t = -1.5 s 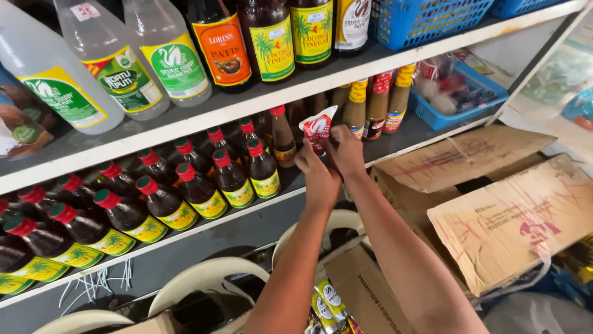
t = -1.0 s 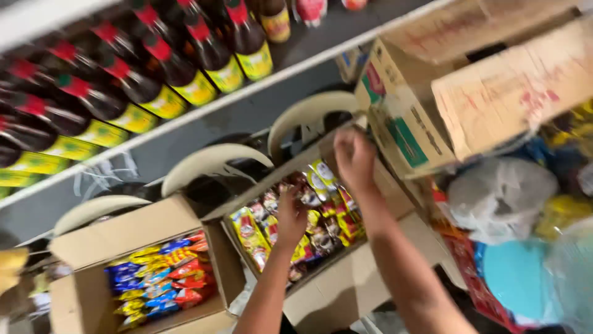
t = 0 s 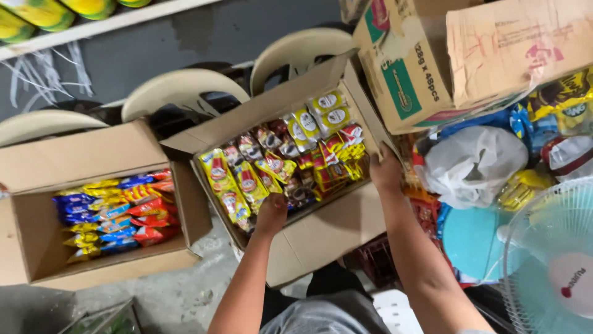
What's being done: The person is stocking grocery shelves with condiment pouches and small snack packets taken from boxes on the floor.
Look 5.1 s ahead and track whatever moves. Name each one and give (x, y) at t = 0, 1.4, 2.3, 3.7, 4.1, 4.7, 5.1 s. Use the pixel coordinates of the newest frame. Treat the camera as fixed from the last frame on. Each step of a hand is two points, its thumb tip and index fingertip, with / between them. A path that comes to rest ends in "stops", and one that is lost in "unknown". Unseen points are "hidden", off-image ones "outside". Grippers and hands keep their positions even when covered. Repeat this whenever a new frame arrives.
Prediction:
white wire display hook: hidden hidden hidden hidden (90, 84) (93, 102) (119, 117)
left hand: (285, 200)/(283, 193) (267, 223)/(269, 216) (265, 225)/(262, 223) (97, 105)/(88, 105) (95, 91)/(102, 94) (107, 116)/(113, 118) (145, 173)/(150, 174)
right hand: (373, 152)/(382, 139) (347, 189)/(355, 176) (356, 180)/(363, 165) (112, 140)/(114, 136) (124, 135)/(123, 132) (126, 145)/(133, 141) (125, 134)/(128, 130)

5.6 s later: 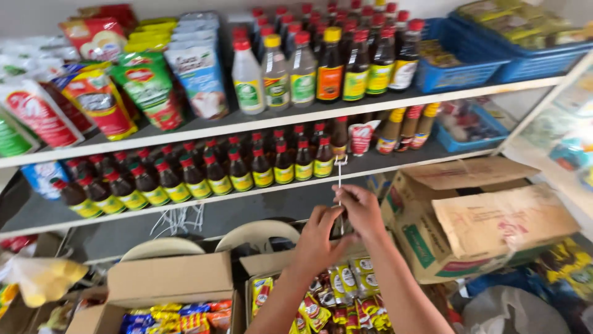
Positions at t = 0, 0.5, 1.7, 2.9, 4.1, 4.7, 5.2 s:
white wire display hook: (340, 184) (403, 114) hidden hidden (408, 125) stops
yellow UFC ketchup pouch: hidden hidden hidden (263, 317) (335, 234) (422, 185) (422, 174)
left hand: (355, 240)/(338, 208) (412, 152)/(418, 141) (295, 326)/(289, 318) outside/(262, 328) (329, 207)/(326, 214) (427, 152)/(421, 154) (421, 142)/(415, 146)
right hand: (339, 192)/(334, 188) (405, 125)/(394, 124) (343, 275)/(345, 281) (287, 328)/(293, 316) (326, 245)/(339, 223) (410, 198)/(440, 162) (414, 189)/(437, 148)

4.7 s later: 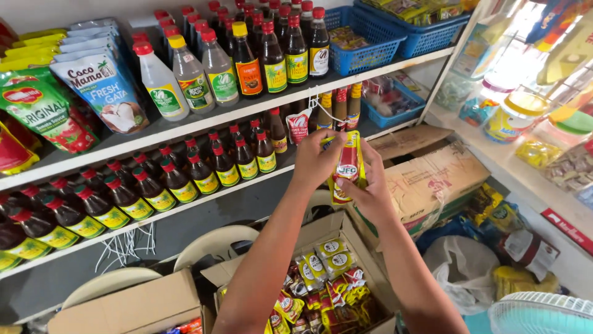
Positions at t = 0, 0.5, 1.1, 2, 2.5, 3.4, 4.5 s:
yellow UFC ketchup pouch: (347, 167) (346, 156) (342, 154) (314, 123) (311, 119) stops
yellow UFC ketchup pouch: hidden hidden hidden hidden hidden outside (240, 278)
left hand: (344, 135)/(342, 137) (340, 126)/(337, 132) (337, 124)/(332, 127) (307, 109)/(292, 113) (304, 143)/(292, 144) outside (238, 280)/(237, 272)
right hand: (339, 181)/(359, 142) (343, 172)/(356, 130) (345, 169)/(352, 128) (313, 134)/(321, 105) (318, 149)/(330, 115) (261, 326)/(265, 325) (254, 284)/(254, 271)

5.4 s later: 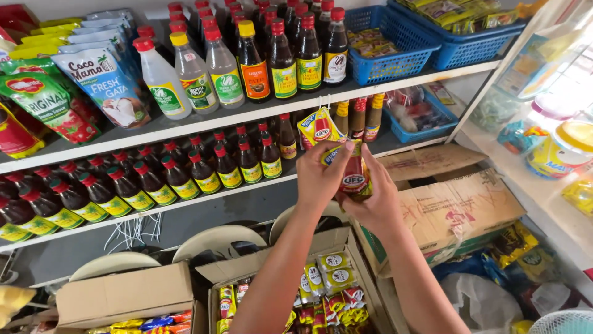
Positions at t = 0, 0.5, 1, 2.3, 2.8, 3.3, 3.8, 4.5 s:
yellow UFC ketchup pouch: (352, 172) (346, 173) (323, 147) hidden hidden (315, 132) stops
yellow UFC ketchup pouch: hidden hidden hidden outside outside outside (254, 256) (346, 176)
left hand: (349, 144)/(345, 146) (345, 138)/(342, 138) (320, 137)/(304, 134) outside outside outside/(211, 329) (247, 271)/(246, 263) (348, 151)/(341, 148)
right hand: (345, 197)/(368, 146) (338, 196)/(356, 145) (317, 167)/(337, 126) (273, 329)/(275, 324) outside outside (259, 257)/(257, 252) (355, 161)/(350, 167)

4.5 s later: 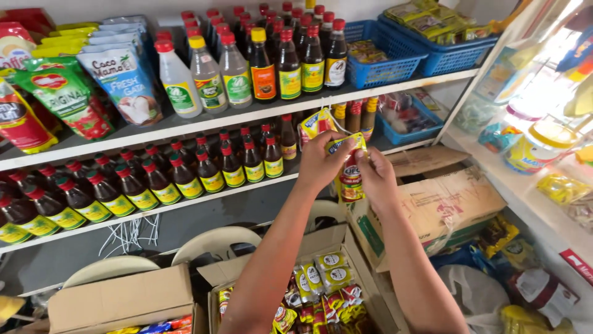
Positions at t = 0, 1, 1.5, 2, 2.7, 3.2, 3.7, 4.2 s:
yellow UFC ketchup pouch: (349, 169) (333, 155) (315, 135) stops
yellow UFC ketchup pouch: hidden hidden hidden hidden outside outside (232, 303) (278, 255)
left hand: (353, 142)/(346, 140) (331, 140)/(315, 133) (311, 146)/(302, 146) (311, 221)/(303, 212) outside outside (218, 298)/(223, 301) (266, 238)/(269, 241)
right hand: (358, 153)/(353, 160) (339, 142)/(337, 149) (322, 129)/(330, 131) (316, 192)/(327, 182) outside outside (234, 316)/(241, 299) (274, 277)/(274, 256)

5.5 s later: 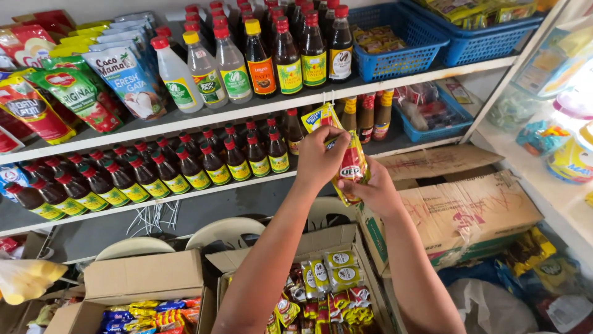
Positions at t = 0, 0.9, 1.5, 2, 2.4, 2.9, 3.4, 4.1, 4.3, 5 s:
yellow UFC ketchup pouch: (349, 167) (330, 136) (324, 131) stops
yellow UFC ketchup pouch: hidden hidden hidden hidden (257, 322) (257, 316) (244, 276) (331, 195) (344, 176) (346, 167)
left hand: (347, 136)/(345, 136) (333, 125)/(327, 127) (309, 150)/(298, 130) (254, 299)/(252, 289) outside outside (251, 293)/(252, 285) (328, 169)/(326, 171) (343, 152)/(340, 155) (344, 131)/(341, 128)
right hand: (340, 183)/(343, 162) (320, 174)/(348, 139) (321, 171)/(346, 144) (281, 301)/(281, 273) (270, 330)/(275, 326) (255, 323)/(263, 306) (238, 272)/(241, 267) (339, 165)/(336, 168) (359, 154)/(353, 156) (354, 135)/(353, 140)

